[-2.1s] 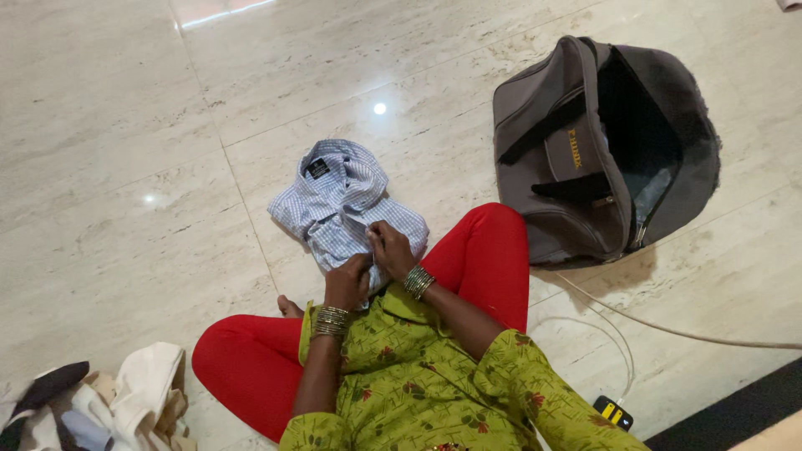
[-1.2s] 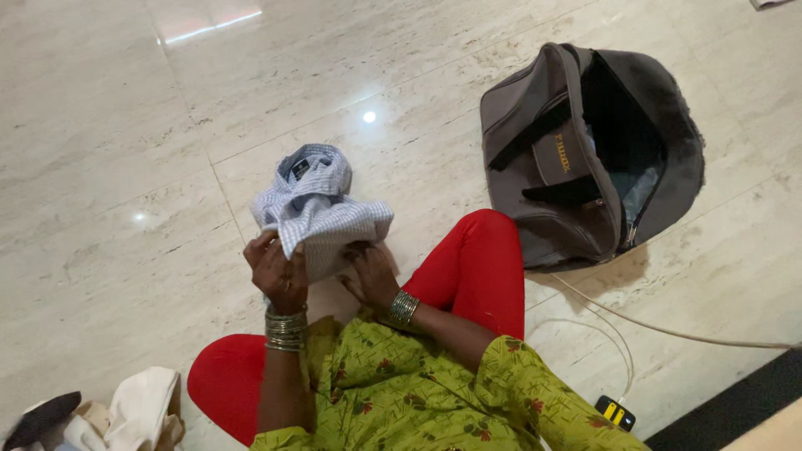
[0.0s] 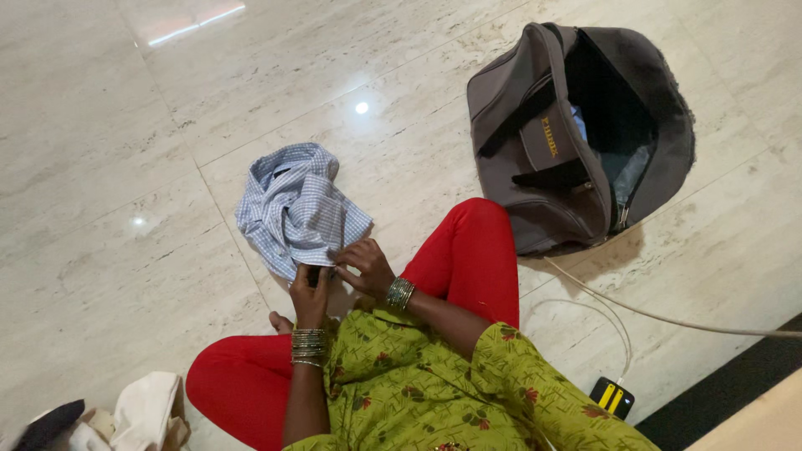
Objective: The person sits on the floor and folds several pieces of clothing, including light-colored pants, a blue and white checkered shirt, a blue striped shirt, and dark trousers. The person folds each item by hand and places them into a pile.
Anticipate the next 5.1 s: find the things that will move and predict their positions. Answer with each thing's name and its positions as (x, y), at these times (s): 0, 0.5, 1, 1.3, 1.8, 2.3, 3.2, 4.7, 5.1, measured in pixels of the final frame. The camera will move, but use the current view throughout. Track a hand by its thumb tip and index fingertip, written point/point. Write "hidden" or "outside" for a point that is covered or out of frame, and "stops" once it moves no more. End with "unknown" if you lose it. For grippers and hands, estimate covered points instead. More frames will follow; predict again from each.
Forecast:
left hand: (326, 268)/(320, 261) (328, 270)/(326, 264) (335, 270)/(327, 269) (302, 270)/(297, 267) (339, 277)/(332, 267) (323, 273)/(321, 271) (338, 269)/(332, 262) (340, 279)/(330, 258) (323, 268)/(325, 274)
right hand: (338, 270)/(340, 260) (339, 266)/(342, 261) (343, 263)/(347, 262) (356, 237)/(358, 238) (333, 267)/(333, 256) (333, 277)/(336, 262) (341, 264)/(343, 257) (316, 251)/(313, 245) (326, 274)/(328, 263)

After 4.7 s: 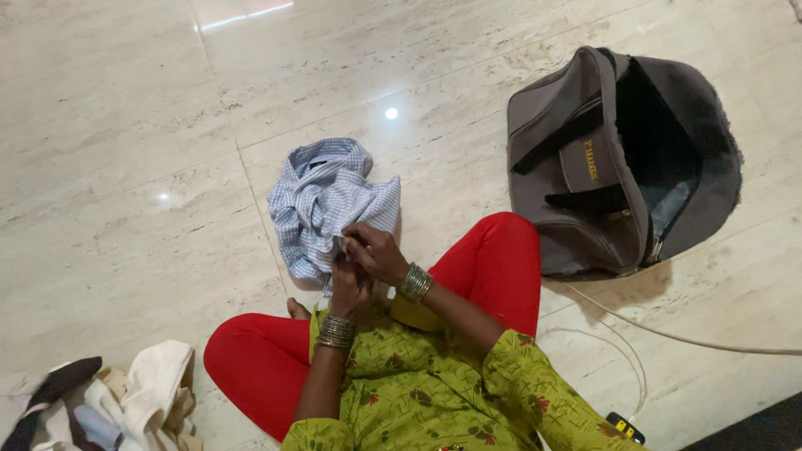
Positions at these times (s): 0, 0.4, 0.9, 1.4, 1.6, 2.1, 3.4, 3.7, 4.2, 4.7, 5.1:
blue and white checkered shirt: (331, 208) (332, 208) (332, 209) (334, 213) (336, 214) (335, 214) (333, 218) (338, 227) (343, 229) (337, 227) (343, 221)
left hand: (369, 271)/(361, 249) (352, 258)/(353, 265) (348, 254)/(345, 271) (360, 262)/(362, 262) (359, 259)/(357, 256) (368, 261)/(369, 262) (351, 257)/(345, 257) (278, 261)/(277, 262) (316, 259)/(315, 260) (392, 278)/(384, 276) (356, 258)/(327, 247)
right hand: (351, 240)/(349, 233) (357, 264)/(360, 253) (362, 265)/(365, 256) (368, 256)/(370, 249) (365, 259)/(371, 252) (371, 255)/(376, 251) (410, 213)/(411, 213) (456, 185)/(456, 184) (445, 187)/(447, 184) (382, 241)/(382, 232) (420, 206)/(418, 202)

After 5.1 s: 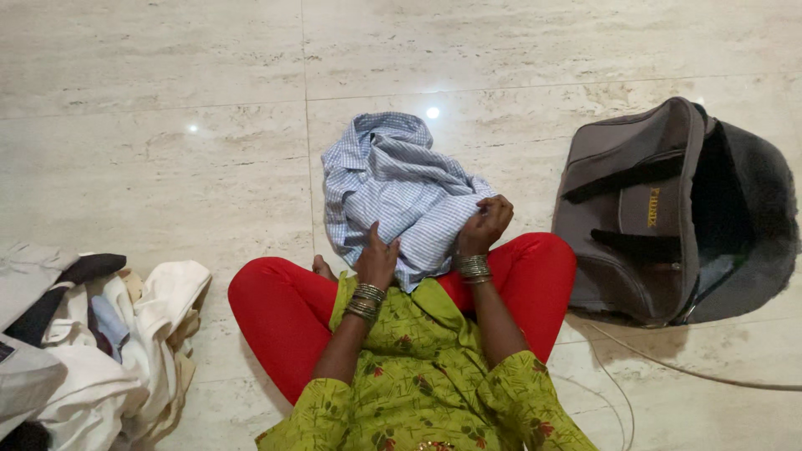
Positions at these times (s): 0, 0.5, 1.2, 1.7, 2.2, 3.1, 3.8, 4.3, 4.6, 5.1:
blue and white checkered shirt: (399, 200) (396, 197) (406, 219) (398, 214) (375, 227) (164, 284) outside outside outside hidden
left hand: (398, 239)/(372, 221) (409, 270)/(404, 263) (382, 247)/(359, 235) (371, 236)/(332, 225) (382, 233)/(374, 229) (112, 321)/(104, 303) outside unknown
right hand: (478, 209)/(478, 204) (403, 220)/(409, 216) (490, 185)/(497, 181) (446, 199)/(482, 187) (408, 245)/(407, 232) (416, 221)/(413, 214) (405, 235)/(405, 225) (420, 223)/(419, 214) (469, 204)/(467, 196) (653, 212)/(655, 205)

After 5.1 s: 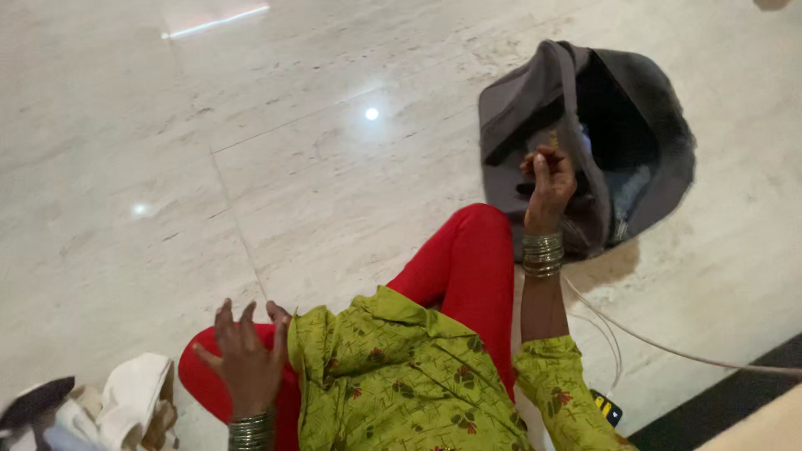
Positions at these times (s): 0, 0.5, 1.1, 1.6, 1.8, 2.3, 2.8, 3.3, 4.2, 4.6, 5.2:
blue striped shirt with red badge: hidden (570, 150) (548, 147) (603, 111) (661, 86) (368, 230) (340, 255) (331, 253) (321, 238) (320, 242) (332, 210)
left hand: (281, 324)/(248, 307) (315, 322)/(294, 304) (309, 322)/(289, 307) (309, 321)/(288, 306) (309, 319)/(288, 302) (308, 277)/(300, 265) (310, 265)/(304, 262) (307, 272)/(288, 271) (302, 268)/(280, 268) (296, 260)/(290, 255) (311, 260)/(293, 250)
right hand: (541, 156)/(540, 150) (598, 138)/(612, 131) (537, 173)/(561, 163) (607, 129)/(628, 124) (651, 99)/(674, 103) (391, 231)/(394, 210) (353, 232)/(349, 213) (361, 238)/(373, 214) (362, 222)/(371, 199) (355, 231)/(358, 225) (366, 216)/(379, 190)

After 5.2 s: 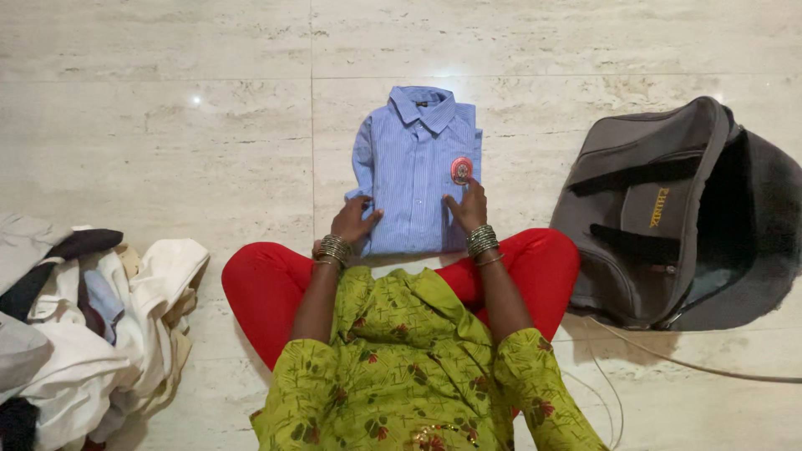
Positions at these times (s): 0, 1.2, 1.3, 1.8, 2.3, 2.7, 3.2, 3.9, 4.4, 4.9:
blue striped shirt with red badge: (417, 178) (411, 193) (411, 193) (410, 197) (416, 207) (417, 208) (414, 207) stops
left hand: (379, 217)/(365, 199) (402, 244)/(377, 253) (401, 249)/(376, 254) (397, 210)/(387, 213) (404, 223)/(412, 207) (407, 225)/(405, 216) (412, 227)/(405, 221) (410, 224)/(409, 219) (405, 226)/(404, 220) (399, 225)/(398, 219)
right hand: (445, 197)/(469, 177) (426, 154)/(417, 131) (426, 150)/(417, 129) (421, 182)/(421, 174) (424, 223)/(419, 213) (416, 222)/(426, 218) (417, 218)/(419, 221) (424, 217)/(422, 225) (418, 222)/(421, 224) (410, 223)/(416, 219)

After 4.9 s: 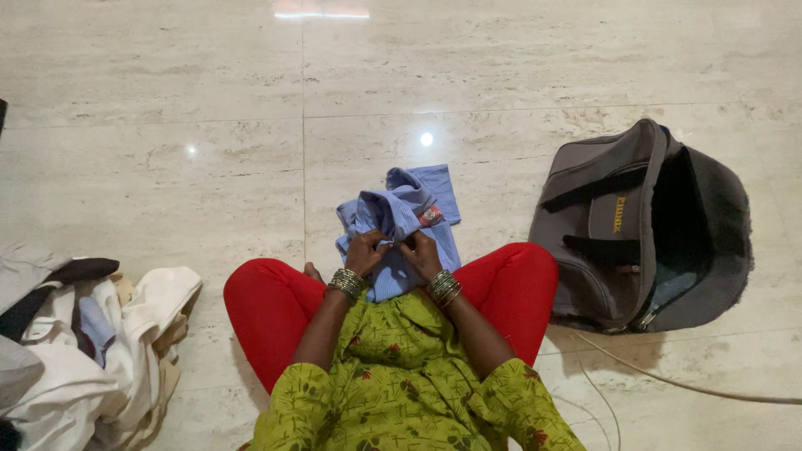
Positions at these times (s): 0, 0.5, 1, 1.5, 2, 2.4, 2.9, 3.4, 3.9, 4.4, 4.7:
left hand: (389, 246)/(388, 241) (393, 244)/(383, 240) (362, 222)/(356, 217) (385, 254)/(393, 234) (390, 246)/(382, 242) stops
right hand: (400, 244)/(405, 240) (397, 243)/(406, 238) (420, 227)/(421, 230) (414, 232)/(419, 233) (397, 239)/(404, 227) (394, 239)/(398, 237) stops

